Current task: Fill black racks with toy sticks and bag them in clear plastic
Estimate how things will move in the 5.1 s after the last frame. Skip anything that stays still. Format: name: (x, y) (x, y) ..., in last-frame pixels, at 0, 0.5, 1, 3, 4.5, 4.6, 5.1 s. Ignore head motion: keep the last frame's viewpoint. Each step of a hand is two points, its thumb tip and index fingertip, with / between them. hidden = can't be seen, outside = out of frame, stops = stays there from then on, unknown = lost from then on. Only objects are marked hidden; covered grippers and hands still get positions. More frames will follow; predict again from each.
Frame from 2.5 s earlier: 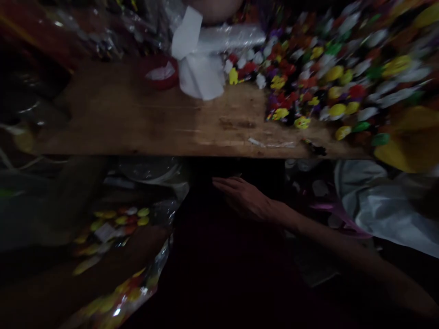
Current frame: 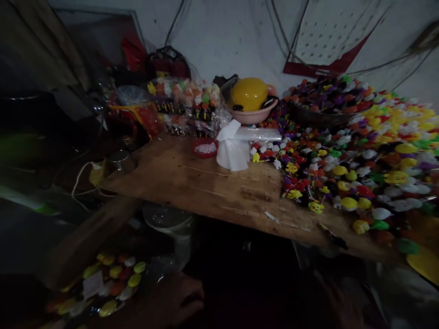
left hand: (197, 298)/(204, 300) (229, 187)/(239, 171) (243, 170)/(241, 163) unknown
right hand: (319, 293)/(307, 272) (289, 256)/(273, 242) (285, 200)/(276, 191) outside unknown

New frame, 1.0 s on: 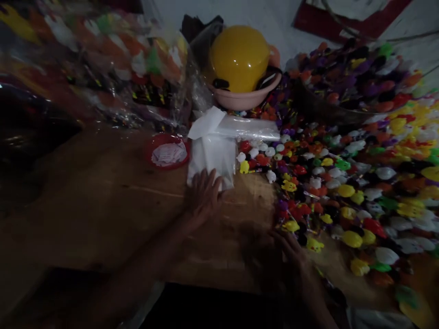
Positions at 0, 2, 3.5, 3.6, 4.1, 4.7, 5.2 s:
black plastic rack: hidden hidden hidden hidden outside (225, 247) (226, 234)
right hand: (276, 246)/(266, 231) outside unknown

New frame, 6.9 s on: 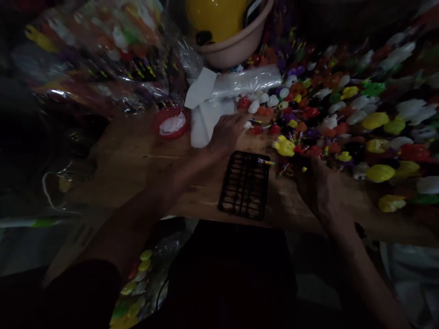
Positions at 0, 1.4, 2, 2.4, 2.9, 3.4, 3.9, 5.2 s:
black plastic rack: (245, 186) (250, 197) (249, 191) (255, 193) (254, 193) (252, 192) (253, 192) (238, 186)
yellow and black toy stick: (285, 149) (246, 148) (240, 145) (241, 149) (239, 146) (236, 150) (231, 145) (228, 139)
yellow and black toy stick: (324, 183) (324, 183) (324, 183) (324, 183) (324, 183) (324, 183) hidden (268, 164)
shiny stick with black head: (271, 164) (271, 164) (271, 164) (271, 164) (271, 164) (262, 165) (271, 162) hidden
left hand: (244, 131)/(251, 118) (249, 198)/(247, 198) (234, 164)/(231, 154) (239, 164)/(239, 160) (239, 165)/(238, 161) (238, 166)/(239, 162) (233, 163)/(229, 157) (292, 179)/(282, 183)
right hand: (295, 160)/(297, 157) (235, 158)/(240, 158) (238, 160)/(236, 156) (239, 199)/(236, 182) (238, 199)/(237, 184) (270, 171)/(264, 169) (302, 181)/(296, 175) (279, 183)/(275, 175)

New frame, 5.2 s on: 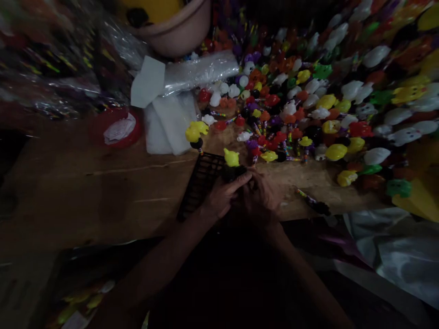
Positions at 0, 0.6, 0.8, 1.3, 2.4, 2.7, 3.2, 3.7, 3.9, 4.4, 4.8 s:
black plastic rack: (204, 187) (204, 187) (204, 187) (204, 187) (204, 187) (204, 187) (216, 193) (215, 189) (211, 188) (213, 192) (212, 192)
yellow and black toy stick: (232, 162) (234, 163) (225, 162) (246, 159) (234, 151) (218, 185) (231, 206) stops
white and orange toy stick: hidden hidden hidden hidden (247, 130) (229, 141) (225, 148) (209, 140) (217, 140) (213, 146) (208, 153)
left hand: (253, 176)/(248, 179) (244, 173)/(242, 172) (238, 169)/(236, 167) (254, 166)/(254, 165) (244, 162)/(248, 160) (212, 189)/(216, 170) (224, 205)/(226, 185) (219, 202)/(225, 187) (217, 200)/(224, 186) (216, 205)/(224, 190) (215, 207)/(226, 191)
right hand: (245, 181)/(241, 172) (297, 171)/(292, 169) (321, 154)/(313, 159) (331, 120)/(325, 127) (239, 158)/(239, 156) (230, 165)/(228, 163) (221, 171)/(222, 170) (202, 158)/(205, 160) (208, 157)/(210, 160) (208, 159)/(210, 163) (205, 162)/(205, 166)

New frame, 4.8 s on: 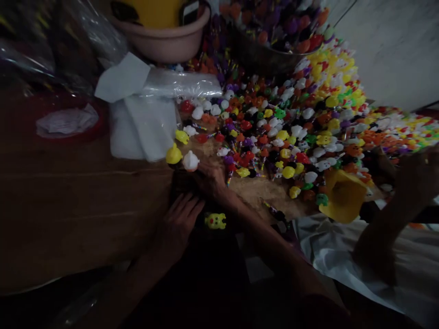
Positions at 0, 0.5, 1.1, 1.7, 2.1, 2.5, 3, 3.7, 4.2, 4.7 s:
black plastic rack: (191, 203) (191, 201) (193, 199) (200, 199) (194, 202) (195, 198) (195, 200) (193, 199) (192, 202) (197, 198)
white and orange toy stick: (191, 163) (188, 151) stops
white and orange toy stick: hidden hidden hidden hidden (222, 157) (216, 155) (216, 149) (205, 150) stops
shiny stick with black head: (275, 212) (275, 212) (275, 212) (275, 212) (275, 212) (275, 212) (275, 212) (268, 209) (263, 207) (257, 142)
left hand: (193, 218)/(205, 201) (193, 211)/(205, 197) (189, 211)/(206, 195) (196, 208)/(207, 193) (197, 210)/(205, 193) (198, 208)/(203, 192) (199, 208)/(204, 192) (196, 206)/(205, 192) (196, 212)/(204, 194) (195, 210)/(204, 194)
right hand: (185, 172)/(184, 175) (280, 145)/(278, 147) (289, 146)/(285, 145) (269, 144)/(267, 146) (223, 171)/(224, 172) (212, 172)/(214, 169) (201, 162)/(204, 162) (200, 165)/(200, 163) (261, 210)/(259, 197) (251, 152)/(248, 142)

